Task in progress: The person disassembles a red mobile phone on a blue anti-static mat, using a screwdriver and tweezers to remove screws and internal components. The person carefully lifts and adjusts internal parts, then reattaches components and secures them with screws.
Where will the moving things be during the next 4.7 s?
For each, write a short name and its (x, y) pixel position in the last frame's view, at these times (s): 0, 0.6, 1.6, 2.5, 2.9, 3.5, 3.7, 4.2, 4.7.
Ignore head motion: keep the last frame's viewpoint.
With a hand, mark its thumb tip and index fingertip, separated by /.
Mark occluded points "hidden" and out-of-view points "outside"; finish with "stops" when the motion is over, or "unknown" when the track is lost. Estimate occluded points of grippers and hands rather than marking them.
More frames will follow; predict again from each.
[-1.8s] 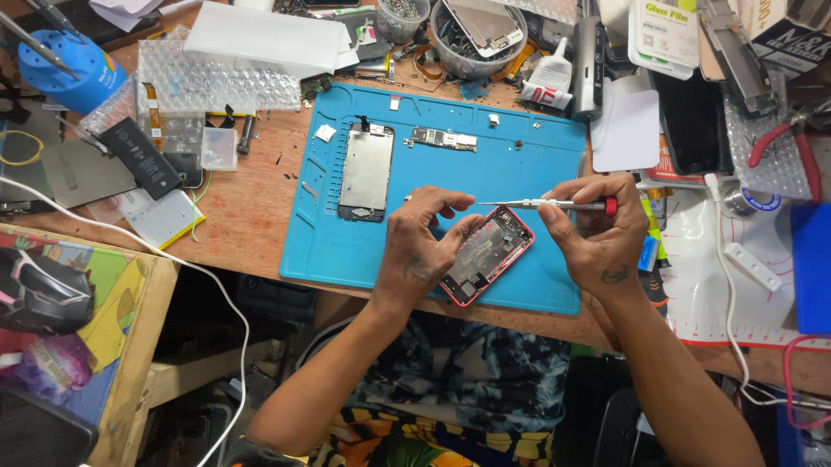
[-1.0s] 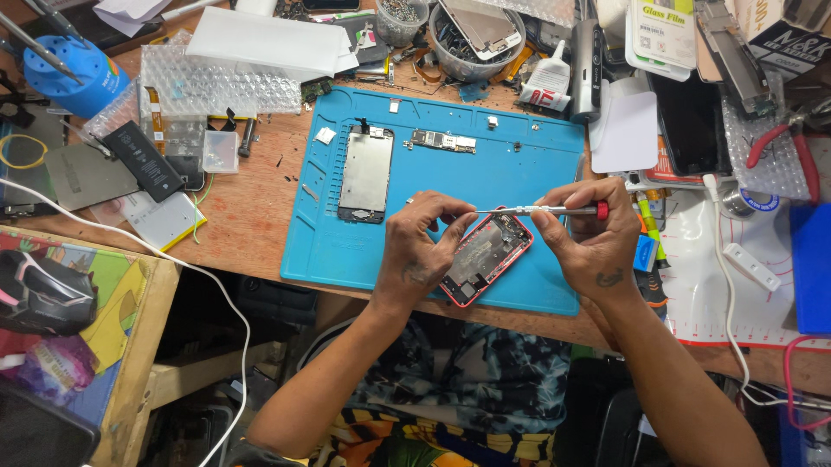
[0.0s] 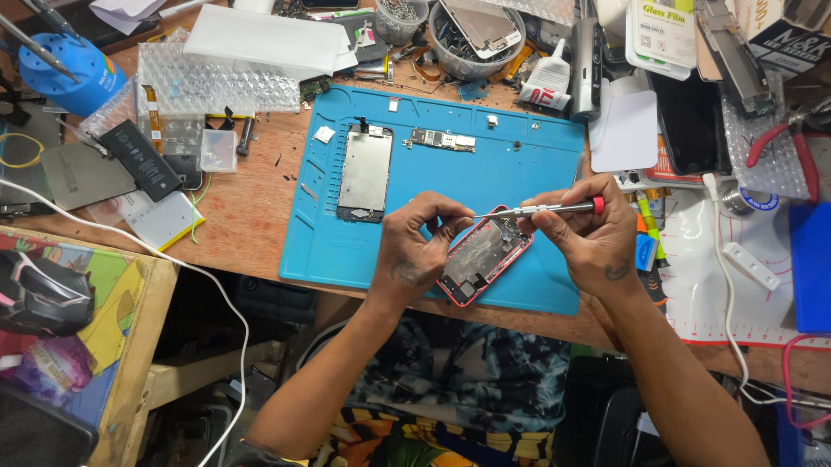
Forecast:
silver screwdriver with red cap: (541, 210) (544, 214) (541, 216) (560, 215) (570, 233) (550, 241) (547, 241) (543, 241) (540, 245)
left hand: (467, 221)/(467, 217) (463, 226)/(468, 220) (472, 228)/(467, 221) (491, 315)/(466, 242) (479, 289)/(459, 238) (474, 283)/(457, 242) stops
right hand: (542, 217)/(566, 199) (545, 218)/(572, 202) (539, 222)/(567, 206) (556, 222)/(596, 210) (543, 233)/(591, 223) (523, 240)/(558, 231) (520, 243)/(556, 231) (519, 241)/(552, 231) (519, 242)/(540, 238)

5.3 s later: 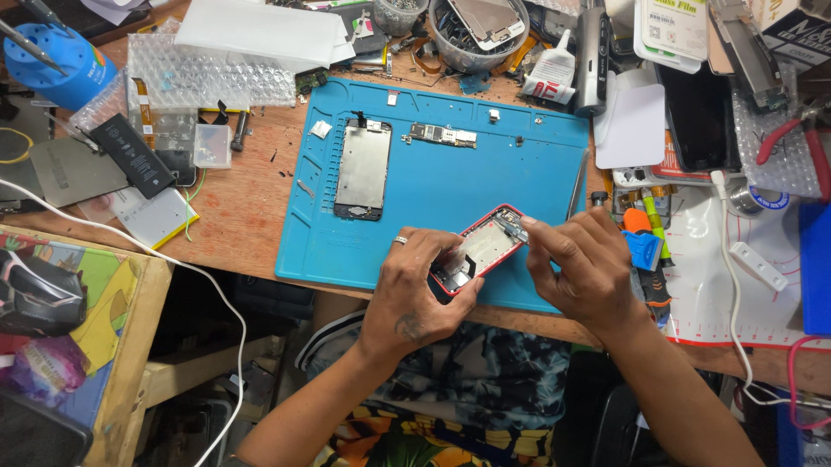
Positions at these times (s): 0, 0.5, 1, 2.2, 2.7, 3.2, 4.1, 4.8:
silver screwdriver with red cap: (545, 246) (546, 249) (551, 248) (558, 197) (549, 211) (545, 213) (545, 215) (552, 211)
left hand: (476, 283)/(459, 244) (475, 285)/(460, 246) (476, 285)/(459, 246) (472, 224)/(463, 204) (478, 227)/(471, 209) (474, 223)/(472, 213) (472, 234)/(475, 226) (482, 241)/(471, 208)
right hand: (530, 230)/(527, 215) (526, 232)/(524, 216) (524, 239)/(547, 238) (563, 198)/(585, 191) (550, 217)/(573, 205) (548, 220)/(569, 207) (551, 214)/(561, 203) (561, 207)/(572, 196)

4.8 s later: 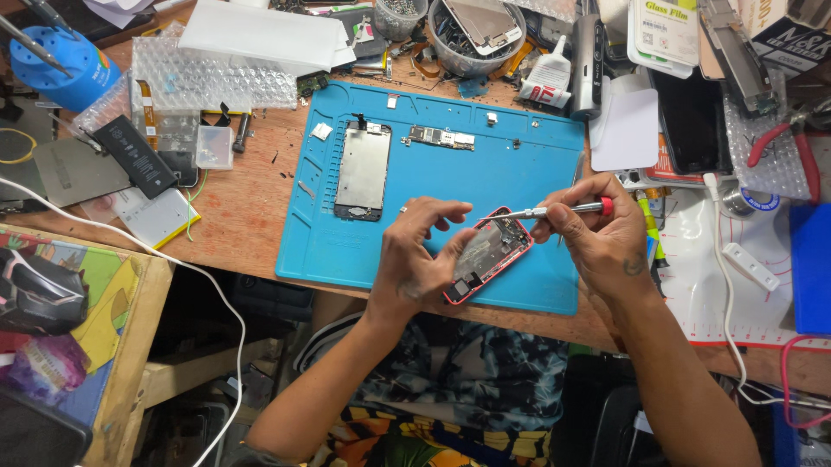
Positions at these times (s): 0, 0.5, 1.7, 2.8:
silver screwdriver with red cap: (549, 211) (577, 218) (553, 238) (545, 244)
left hand: (481, 241)/(470, 209) (489, 287)/(476, 226) (481, 271)/(468, 236) (481, 270)/(469, 235)
right hand: (558, 208)/(568, 198) (564, 215)/(603, 206) (525, 238)/(552, 229) (533, 241)/(535, 211)

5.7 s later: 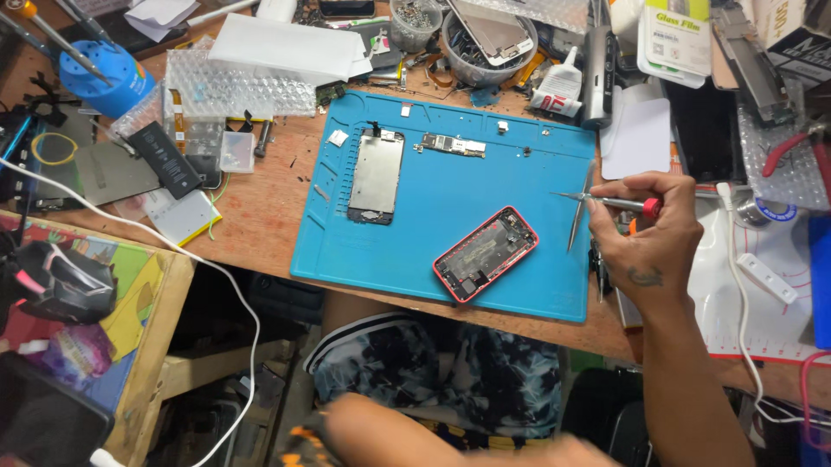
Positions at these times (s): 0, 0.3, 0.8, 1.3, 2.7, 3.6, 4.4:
silver screwdriver with red cap: (608, 201) (616, 181) (607, 158) (594, 172) (588, 180) (591, 178) (595, 181)
open red phone housing: (486, 254) (488, 259) (492, 252) (499, 262) (512, 263) stops
left hand: outside (483, 289)/(477, 252) (493, 292)/(472, 248) (505, 316)/(481, 249) (504, 143)/(501, 140) (495, 153)/(497, 147) (516, 202)/(511, 195)
right hand: (589, 199)/(631, 186) (603, 184)/(640, 145) (592, 160)/(633, 123) (579, 178)/(614, 132) (573, 189)/(600, 133) (575, 191)/(608, 130) (579, 191)/(612, 145)

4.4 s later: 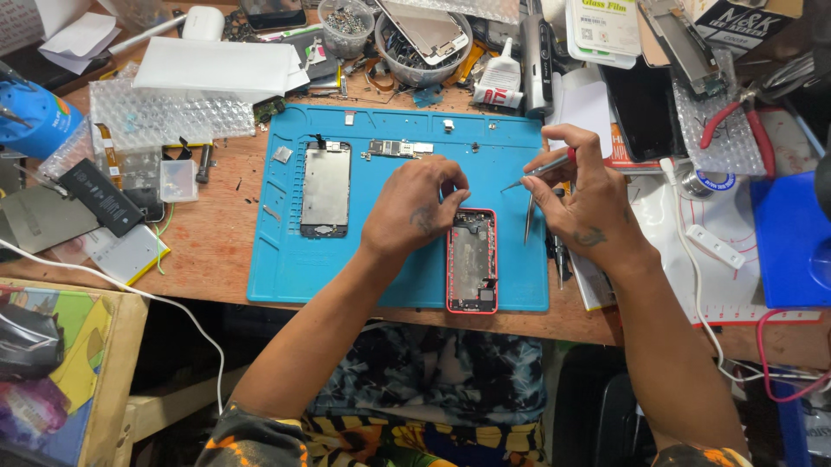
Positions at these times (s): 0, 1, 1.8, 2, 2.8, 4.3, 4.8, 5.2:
silver screwdriver with red cap: (540, 170) (541, 168) (540, 171) (539, 171) (540, 172) (504, 192) (500, 200) (500, 197)
left hand: (467, 198)/(462, 192) (474, 219)/(455, 207) (487, 219)/(456, 211) (488, 219)/(456, 211) (440, 222)/(446, 212) (440, 221)/(434, 210) (435, 219)/(433, 211) (433, 218)/(436, 212)
right hand: (526, 181)/(551, 132) (527, 176)/(553, 131) (526, 179)/(552, 131) (525, 179)/(551, 131) (526, 181)/(551, 135) (494, 201)/(530, 163) (489, 211)/(522, 171) (489, 211)/(523, 171)

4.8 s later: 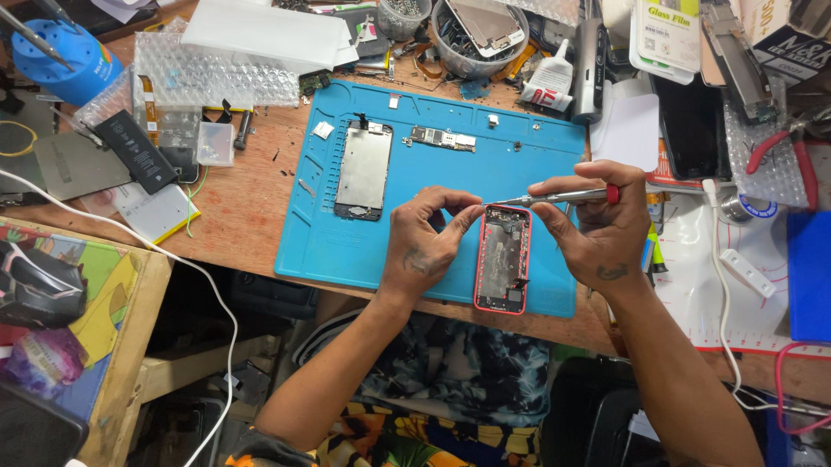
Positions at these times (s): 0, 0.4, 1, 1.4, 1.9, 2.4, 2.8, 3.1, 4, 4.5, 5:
silver screwdriver with red cap: (552, 198) (553, 196) (554, 196) (553, 197) (563, 194) (559, 208) (559, 209) (558, 210) (557, 212) (576, 202) (559, 204)
left hand: (482, 211)/(479, 203) (480, 210)/(482, 204) (483, 218)/(485, 210) (483, 222)/(486, 215) (484, 220)/(482, 216) (484, 221)/(479, 216) (486, 225)/(481, 215) (486, 225)/(481, 217) (489, 227)/(480, 222) (491, 233)/(479, 205) (490, 243)/(488, 204)
right hand: (539, 209)/(581, 171) (540, 209)/(582, 172) (543, 202)/(581, 159) (540, 201)/(576, 159) (550, 198)/(593, 157) (547, 217)/(595, 174) (547, 219)/(596, 176) (546, 221)/(593, 177) (541, 223)/(588, 181) (554, 207)/(605, 167) (536, 214)/(571, 168)

